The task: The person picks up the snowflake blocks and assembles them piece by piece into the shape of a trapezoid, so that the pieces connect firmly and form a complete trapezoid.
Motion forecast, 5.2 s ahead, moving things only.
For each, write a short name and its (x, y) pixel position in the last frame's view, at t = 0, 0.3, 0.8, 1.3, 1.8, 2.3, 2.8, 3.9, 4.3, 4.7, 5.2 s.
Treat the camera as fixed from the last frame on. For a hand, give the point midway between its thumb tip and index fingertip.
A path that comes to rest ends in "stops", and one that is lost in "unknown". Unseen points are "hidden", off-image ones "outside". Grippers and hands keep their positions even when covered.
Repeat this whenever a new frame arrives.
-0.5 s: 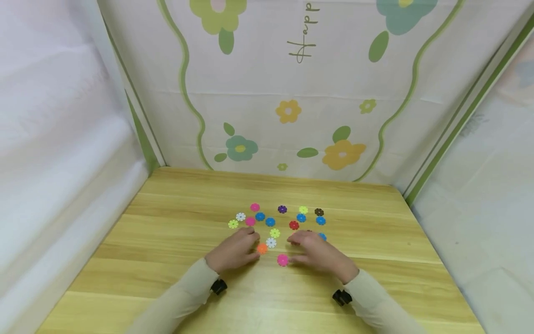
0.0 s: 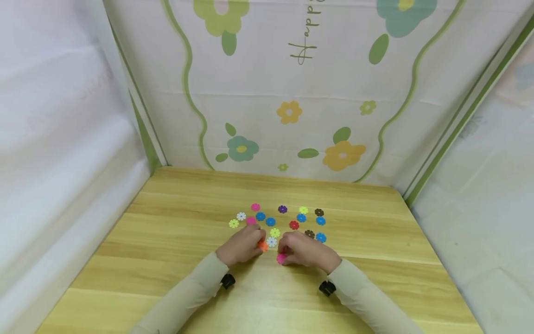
orange snowflake block: (263, 247) (264, 247) (269, 237) (270, 234) (271, 237) (273, 241) (263, 246) (254, 245) (259, 243) stops
pink snowflake block: (281, 259) (281, 255) (285, 233) (283, 235) (281, 237) (280, 241) (271, 244) (263, 242) (267, 240) (269, 241) (271, 242)
left hand: (262, 251) (264, 249) (267, 237) (268, 234) (270, 237) (271, 241) (261, 247) (252, 245) (256, 243) stops
right hand: (280, 264) (279, 258) (285, 237) (284, 240) (282, 241) (280, 245) (279, 244) (275, 246) (281, 241) stops

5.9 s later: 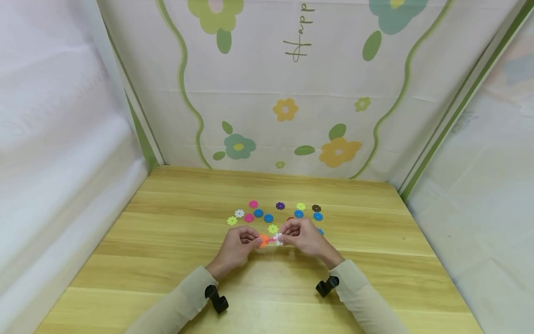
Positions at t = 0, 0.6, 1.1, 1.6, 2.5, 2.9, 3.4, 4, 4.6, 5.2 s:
orange snowflake block: (264, 241) (266, 253) (264, 266) (252, 268) (246, 267) (247, 263) (253, 261) (255, 262) (256, 265) (251, 265)
pink snowflake block: (271, 240) (272, 247) (268, 257) (256, 258) (250, 257) (251, 253) (257, 251) (260, 254) (261, 256) (256, 255)
white snowflake block: (278, 239) (278, 242) (274, 251) (261, 251) (255, 250) (255, 245) (263, 244) (267, 247) (267, 250) (260, 248)
yellow-green snowflake block: (232, 220) (232, 220) (232, 220) (232, 220) (235, 222) (251, 223) (270, 231) (273, 238) (271, 242) (265, 240)
left hand: (261, 242) (265, 243) (272, 251) (259, 254) (254, 252) (254, 248) (261, 245) (265, 248) (265, 251) (259, 250)
right hand: (279, 239) (277, 242) (271, 248) (251, 222) (235, 225) (252, 224) (271, 232) (274, 241) (271, 245) (270, 231)

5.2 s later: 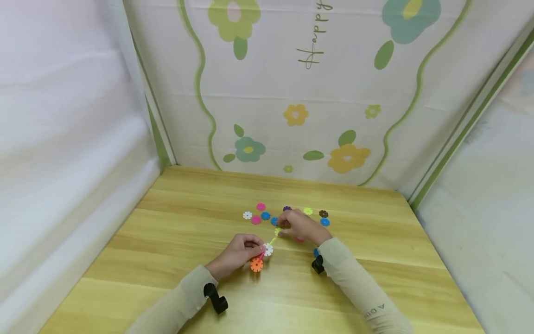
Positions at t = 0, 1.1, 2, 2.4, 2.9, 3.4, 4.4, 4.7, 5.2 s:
pink snowflake block: (262, 256) (265, 254) (268, 253) (267, 258) (262, 265) (256, 266) (263, 261) (264, 261) (267, 263)
white snowflake block: (267, 250) (271, 246) (274, 246) (272, 250) (265, 257) (259, 256) (264, 252) (267, 252) (269, 254)
yellow-green snowflake block: (272, 241) (276, 238) (278, 240) (276, 243) (270, 248) (262, 248) (267, 242) (270, 242) (271, 245)
yellow-green snowflake block: (278, 231) (283, 233) (284, 235) (281, 238) (274, 241) (265, 239) (270, 234) stops
pink snowflake block: (256, 220) (256, 220) (256, 220) (256, 220) (256, 220) (255, 219) (281, 226) (282, 231) (279, 232)
left hand: (265, 251) (268, 248) (271, 243) (276, 238) (271, 243) (263, 242) (267, 238) stops
right hand: (277, 234) (283, 231) (281, 232) (278, 235) (273, 227) (256, 223) (281, 228) (283, 232) (279, 234)

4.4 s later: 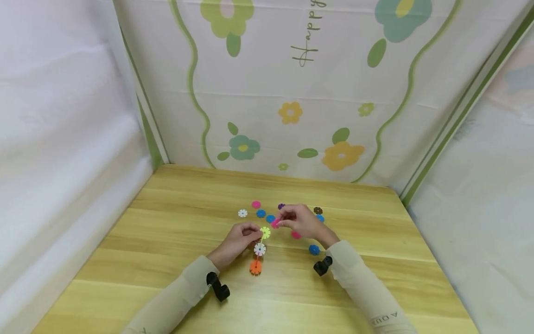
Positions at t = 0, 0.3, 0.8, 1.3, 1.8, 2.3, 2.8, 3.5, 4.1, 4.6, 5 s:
orange snowflake block: (255, 267) (258, 267) (260, 269) (254, 270) (252, 269) (255, 268) (258, 269) (268, 278) stops
pink snowflake block: (258, 259) (259, 259) (262, 261) (255, 261) (254, 260) (256, 260) (259, 261) (266, 270) (264, 272) stops
white snowflake block: (259, 250) (262, 250) (264, 252) (256, 251) (255, 250) (258, 250) (259, 251) (264, 260) (259, 264) stops
yellow-green snowflake block: (262, 240) (265, 240) (266, 243) (258, 243) (257, 241) (260, 241) (261, 243) (261, 252) (255, 256) stops
yellow-green snowflake block: (265, 232) (268, 232) (269, 234) (260, 235) (259, 232) (262, 232) (264, 234) (259, 243) (252, 248) stops
pink snowflake block: (275, 224) (276, 228) (274, 230) (268, 229) (265, 227) (269, 228) (270, 230) (263, 235) (255, 239) stops
blue snowflake block: (270, 219) (270, 219) (270, 219) (270, 219) (270, 220) (277, 222) (275, 226) (268, 229) (259, 231) stops
white snowflake block: (243, 213) (243, 213) (243, 213) (243, 213) (243, 213) (243, 213) (243, 213) (243, 213) (243, 213) (242, 213) (254, 218)
right hand: (276, 226) (278, 230) (274, 232) (271, 218) (272, 220) (278, 222) (277, 224) (267, 227) (248, 211) (242, 216) (255, 218)

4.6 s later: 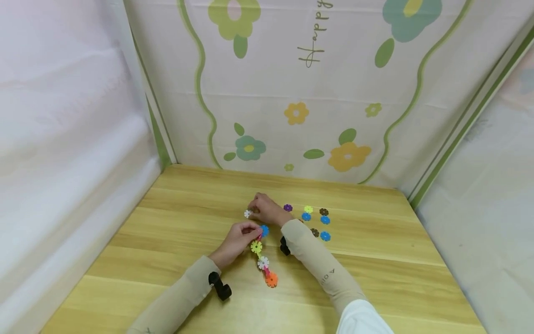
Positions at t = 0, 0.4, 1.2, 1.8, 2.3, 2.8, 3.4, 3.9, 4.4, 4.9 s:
white snowflake block: (248, 213) (259, 218) (276, 222) (274, 224) (271, 225) (269, 224) (270, 223) (271, 224) stops
blue snowflake block: (266, 214) (266, 214) (266, 214) (266, 214) (266, 214) (269, 212) (279, 214) (279, 218) stops
right hand: (248, 216) (260, 218) (276, 222) (275, 227) (267, 215) (267, 215) (276, 213) (276, 215) stops

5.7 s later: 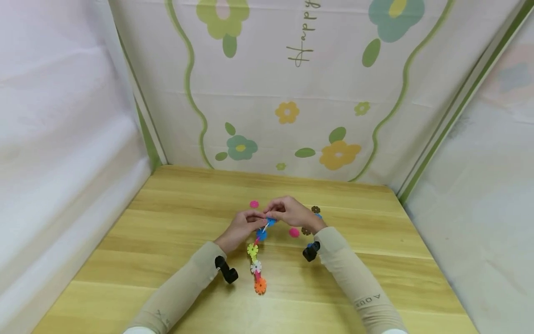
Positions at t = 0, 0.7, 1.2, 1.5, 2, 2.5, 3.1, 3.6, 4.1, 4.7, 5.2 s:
orange snowflake block: (260, 286) (262, 285) (274, 284) (280, 279) (282, 278) (284, 279) (282, 269) (278, 266) (279, 267) (281, 266) (285, 265)
pink snowflake block: (258, 276) (258, 278) (268, 277) (273, 272) (275, 271) (278, 273) (276, 264) (271, 263) (272, 263) (274, 261) (278, 260)
white snowflake block: (255, 267) (255, 269) (264, 269) (268, 265) (269, 264) (272, 266) (268, 260) (264, 259) (265, 259) (269, 255) (272, 254)
yellow-green snowflake block: (254, 259) (251, 261) (259, 262) (262, 258) (264, 257) (267, 260) (261, 256) (256, 255) (257, 255) (262, 251) (265, 250)
blue snowflake block: (262, 235) (256, 236) (259, 237) (261, 234) (262, 232) (264, 234) (252, 234) (246, 235) (247, 234) (253, 230) (256, 229)
white snowflake block: (265, 227) (258, 228) (261, 228) (262, 225) (264, 223) (265, 224) (250, 225) (244, 226) (246, 226) (250, 222) (253, 222)
blue snowflake block: (270, 222) (263, 221) (263, 220) (264, 218) (265, 216) (265, 216) (251, 217) (244, 218) (245, 218) (249, 214) (252, 214)
pink snowflake block: (294, 233) (293, 232) (282, 227) (275, 225) (271, 224) (270, 223) (256, 222) (249, 223) (250, 222) (255, 219) (259, 220)
pink snowflake block: (255, 204) (255, 204) (255, 204) (255, 204) (255, 204) (255, 204) (255, 204) (253, 204) (258, 205) (270, 218) (269, 224)
left hand: (266, 220) (262, 221) (262, 221) (262, 219) (263, 217) (263, 219) (249, 219) (241, 220) (242, 220) (248, 217) (250, 217)
right hand: (266, 216) (294, 235) (283, 228) (276, 228) (269, 228) (267, 226) (269, 217) (252, 202) (255, 210) (267, 223) (266, 229)

